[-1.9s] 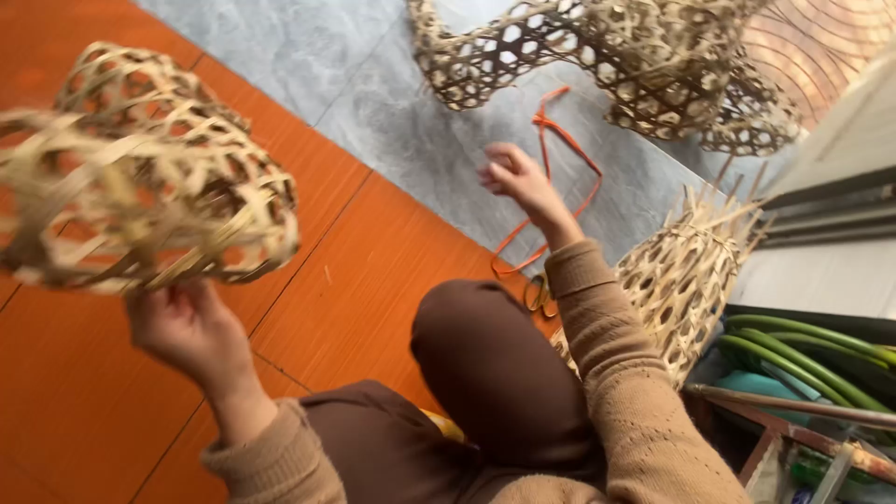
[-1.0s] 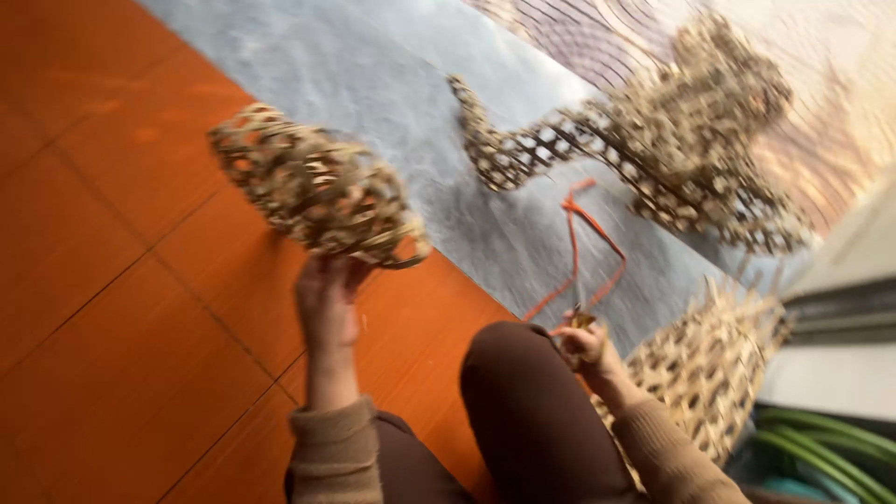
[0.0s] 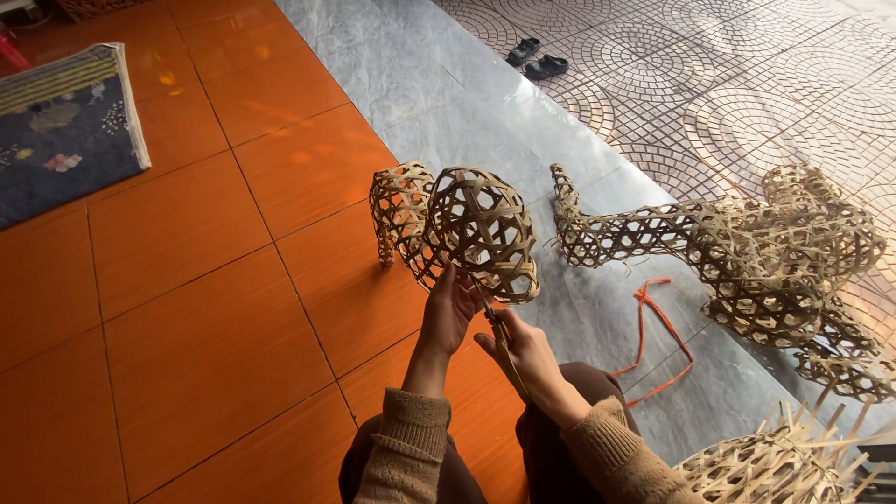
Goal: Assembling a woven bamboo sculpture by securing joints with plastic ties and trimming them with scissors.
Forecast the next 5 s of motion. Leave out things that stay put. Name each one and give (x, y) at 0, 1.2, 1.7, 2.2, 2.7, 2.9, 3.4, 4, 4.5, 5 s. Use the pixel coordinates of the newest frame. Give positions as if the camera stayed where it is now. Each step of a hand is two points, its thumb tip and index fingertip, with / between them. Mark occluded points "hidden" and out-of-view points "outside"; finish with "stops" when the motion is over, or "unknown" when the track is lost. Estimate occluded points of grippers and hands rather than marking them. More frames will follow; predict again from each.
woven bamboo horse frame: (455, 231) (420, 243) (439, 255) (434, 257) (428, 266) (424, 267) (432, 263) (378, 268) (424, 268) (462, 263)
yellow-handled scissors: (500, 333) (478, 307) (519, 294) (505, 304) (505, 296) (497, 302) (506, 300) (669, 335) (734, 468) (874, 485)
bundle of woven bamboo tubes: (763, 466) (763, 466) (763, 466) (763, 466) (763, 466) (763, 466) (763, 466) (763, 466) (763, 466) outside
left hand: (453, 259)/(469, 278) (423, 312)/(384, 249) (432, 315)/(382, 261) (440, 322)/(394, 275) (432, 338)/(392, 290) (427, 326)/(382, 284) (400, 301)/(348, 278) (422, 329)/(383, 308) (430, 317)/(392, 294) (445, 314)/(412, 287)
right hand: (476, 338)/(489, 321) (473, 297)/(466, 280) (491, 289)/(482, 273) (494, 278)/(469, 268) (472, 288)/(470, 277) (468, 291)/(463, 284) (468, 278)/(461, 265) (613, 341)/(618, 330) (681, 467)/(698, 472) (830, 462)/(800, 485)

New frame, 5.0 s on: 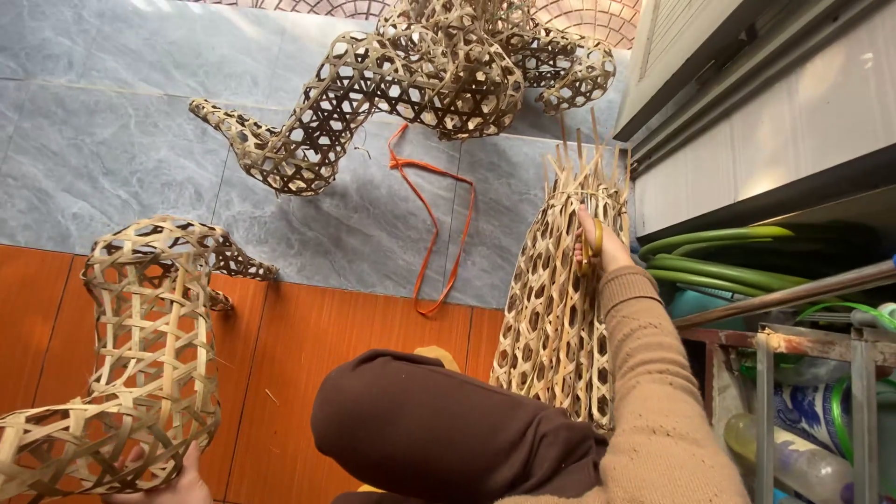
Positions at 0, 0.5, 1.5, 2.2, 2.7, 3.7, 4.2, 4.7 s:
woven bamboo horse frame: (147, 371) (142, 364) (149, 371) (155, 363) (181, 356) (142, 381) (145, 377) (129, 374)
yellow-handled scissors: (591, 235) (582, 233) (561, 296) (567, 361) (578, 388) (444, 307) (468, 296) (464, 304)
bundle of woven bamboo tubes: (560, 301) (553, 295) (542, 270) (525, 232) stops
left hand: (190, 429)/(106, 468) (185, 432)/(111, 463) (193, 439)/(125, 460) (193, 443)/(123, 460) (189, 447)/(133, 454) (190, 451)/(112, 473) (192, 443)/(107, 464) (165, 440)/(85, 467)
right hand: (579, 203)/(577, 234) (576, 201)/(567, 231) (562, 322)/(568, 294) (547, 355)/(555, 373) (563, 364)/(563, 392) (438, 319)/(447, 311) (459, 316)/(466, 324) (591, 275)/(618, 245)

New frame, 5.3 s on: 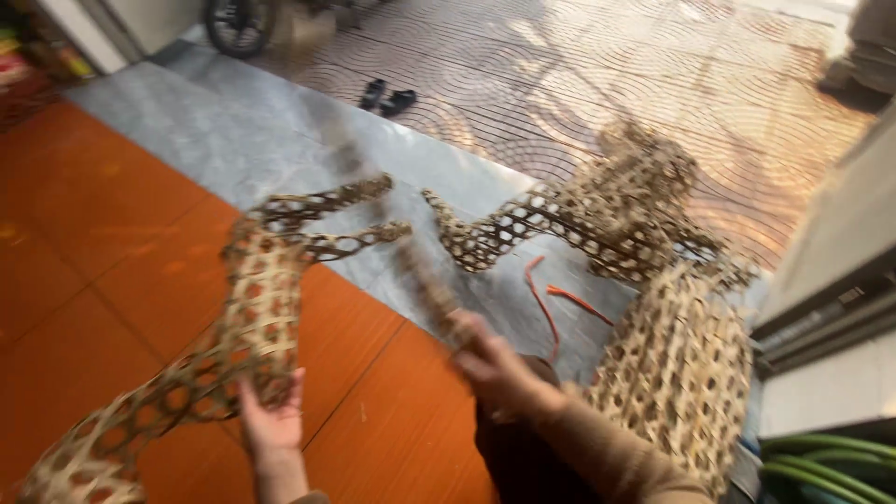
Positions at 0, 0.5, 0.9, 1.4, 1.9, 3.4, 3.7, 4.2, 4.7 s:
woven bamboo horse frame: (252, 329) (301, 328) (270, 331) (221, 336) (142, 368) (228, 337) (238, 344) (243, 338) (227, 349)
narrow woven bamboo leg tube: (417, 273) (277, 360) (301, 374) (352, 360) (314, 415) (349, 396) (367, 405) (382, 421) (387, 432)
left hand: (242, 377)/(263, 364) (274, 374)/(302, 372) (307, 372)/(277, 377) (254, 360)/(229, 371) (205, 401)/(145, 402) (286, 391)/(256, 387) (280, 400)/(224, 401) (286, 387)/(235, 390) (273, 385)/(239, 397)
right hand: (456, 359)/(445, 324) (342, 463)/(346, 451) (342, 258)/(331, 246) (327, 302)/(329, 305) (284, 422)/(312, 423) (307, 372)/(309, 349) (316, 378)/(331, 389) (312, 361)/(323, 384) (312, 373)/(325, 390)

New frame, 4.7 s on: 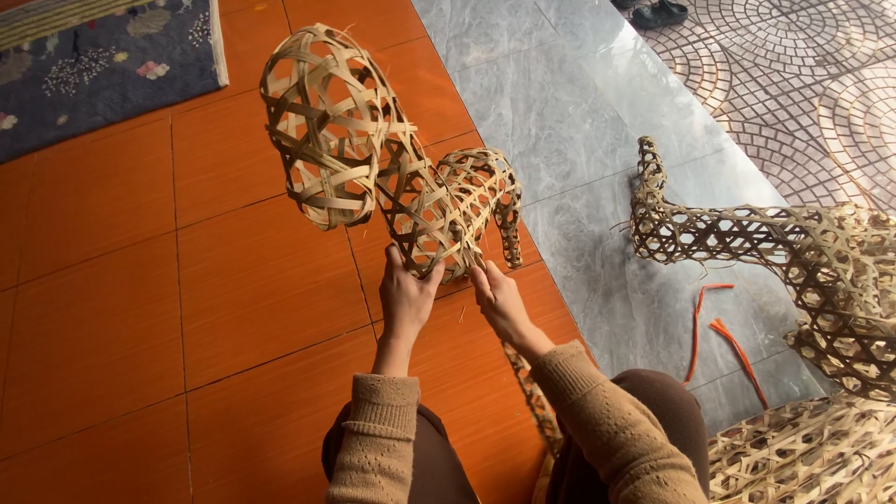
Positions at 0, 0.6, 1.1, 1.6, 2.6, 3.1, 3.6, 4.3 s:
woven bamboo horse frame: (420, 203) (414, 200) (448, 224) (446, 223) (443, 213) (444, 228) (442, 216) (439, 229)
narrow woven bamboo leg tube: (521, 367) (485, 297) (488, 322) (487, 309) (484, 338) (487, 335) (498, 333) (485, 332)
left hand: (441, 258)/(407, 250) (423, 255)/(397, 246) (476, 281)/(441, 260) (458, 257)/(428, 245) (446, 292)/(423, 269) (464, 287)/(438, 268) (455, 299)/(449, 303) (459, 301)/(449, 290)
right hand: (473, 267)/(473, 286) (462, 296)/(481, 273) (468, 290)/(473, 291) (476, 279)/(475, 277) (468, 293)/(467, 304) (455, 307)/(464, 290) (466, 306)/(470, 293) (456, 304)/(465, 298)

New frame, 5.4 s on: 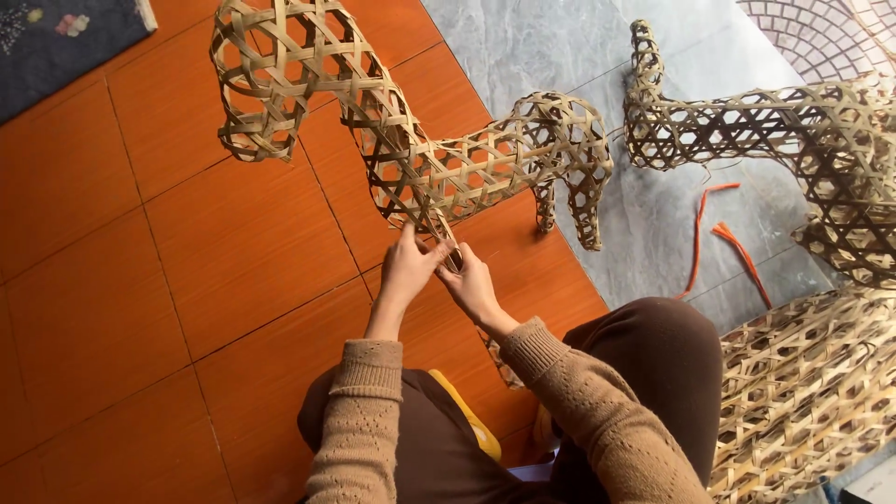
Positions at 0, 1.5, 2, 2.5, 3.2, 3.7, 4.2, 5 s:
woven bamboo horse frame: (427, 168) (445, 223) (475, 196) (457, 167) stops
narrow woven bamboo leg tube: (479, 315) (456, 336) (485, 292) (499, 299) stops
long orange plastic tie: (697, 235) (677, 277) (674, 168) (462, 165) (476, 183) (463, 196) (486, 237) (500, 243)
left hand: (455, 240)/(420, 224) (422, 258)/(417, 261) (463, 231)/(439, 225) (451, 154)/(457, 144) (474, 189)/(478, 184) (463, 194)/(469, 193) (451, 171)/(466, 177) (463, 183)/(465, 184)
right hand: (430, 266)/(451, 263) (656, 298)/(670, 285) (695, 170)/(685, 160) (473, 176)/(471, 168) (469, 176)/(470, 176) (473, 181)/(471, 180) (472, 232)/(478, 233) (472, 189)/(479, 190)

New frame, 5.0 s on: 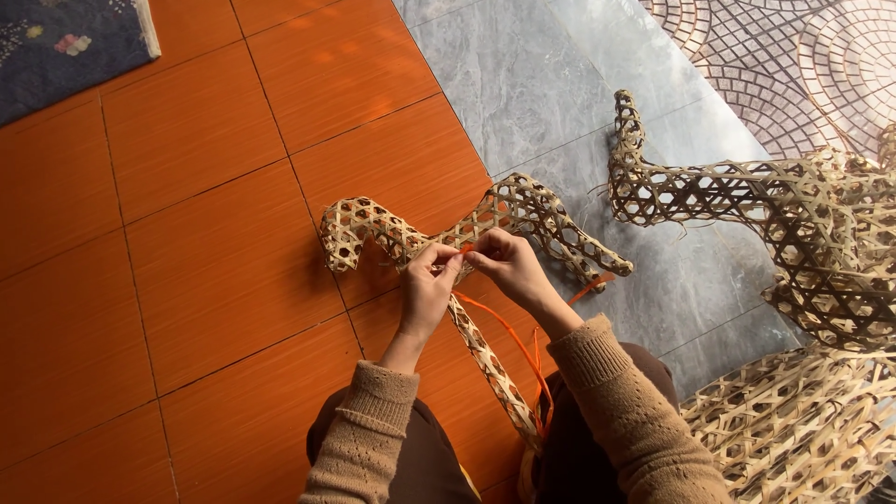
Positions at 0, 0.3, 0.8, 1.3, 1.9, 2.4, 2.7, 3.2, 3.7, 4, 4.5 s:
long orange plastic tie: (490, 311) (492, 307) (490, 314) (489, 323) (489, 318) (477, 329) (478, 336) (466, 252) (508, 230) (501, 227) (467, 309)
left hand: (458, 255)/(459, 255) (459, 258)/(464, 258) (458, 257)/(463, 258) (463, 256)/(462, 257) (464, 261)/(466, 268) (469, 264)/(473, 266) (458, 258)/(456, 257) (452, 264)/(447, 259) (405, 252)/(415, 266) (409, 250)/(415, 244) (467, 273)/(470, 273)
right hand: (466, 259)/(472, 260) (452, 261)/(457, 246) (461, 262)/(460, 255) (464, 260)/(464, 257) (467, 265)/(468, 262) (464, 246)/(465, 248) (451, 270)/(453, 273) (497, 229)/(500, 235) (665, 183)/(668, 185) (629, 201)/(655, 183) (472, 288)/(458, 264)

